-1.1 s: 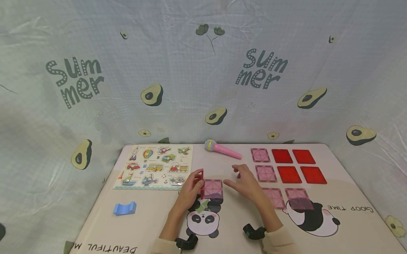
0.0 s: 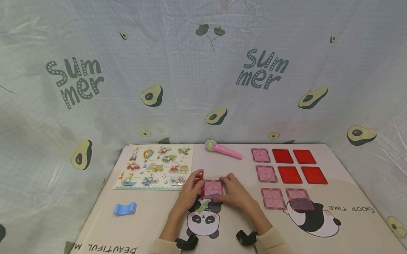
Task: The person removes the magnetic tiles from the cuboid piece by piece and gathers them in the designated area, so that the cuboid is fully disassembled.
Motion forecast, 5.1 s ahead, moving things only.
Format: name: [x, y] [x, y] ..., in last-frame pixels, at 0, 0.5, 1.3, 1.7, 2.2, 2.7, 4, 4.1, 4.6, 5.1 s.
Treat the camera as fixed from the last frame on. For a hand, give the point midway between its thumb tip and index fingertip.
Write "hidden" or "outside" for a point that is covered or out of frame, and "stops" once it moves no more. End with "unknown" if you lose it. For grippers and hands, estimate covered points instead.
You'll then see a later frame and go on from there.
pink square magnetic tile: [213, 189] [214, 189] [215, 186] [214, 185] [216, 183] [231, 178] [283, 174] [287, 175] [306, 179] [321, 187]
right hand: [214, 189] [215, 191] [215, 186] [216, 182] [220, 181] [236, 177] [289, 174] [293, 175] [314, 180] [333, 187]

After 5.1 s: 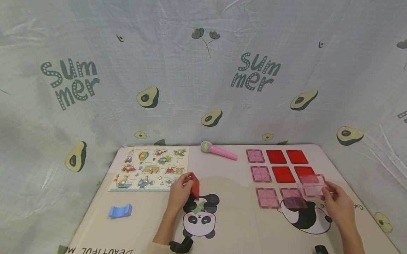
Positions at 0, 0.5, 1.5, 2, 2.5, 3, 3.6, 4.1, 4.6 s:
pink square magnetic tile: [314, 186] [319, 192] [318, 196] stops
red square magnetic tile: [195, 186] [197, 190] [212, 196] [226, 205] [245, 216] [264, 226] [273, 228] [279, 230] [279, 231]
left hand: [189, 177] [187, 180] [203, 191] [218, 201] [236, 212] [254, 223] [270, 231] [274, 234] [274, 235]
right hand: [324, 186] [329, 192] [321, 195] stops

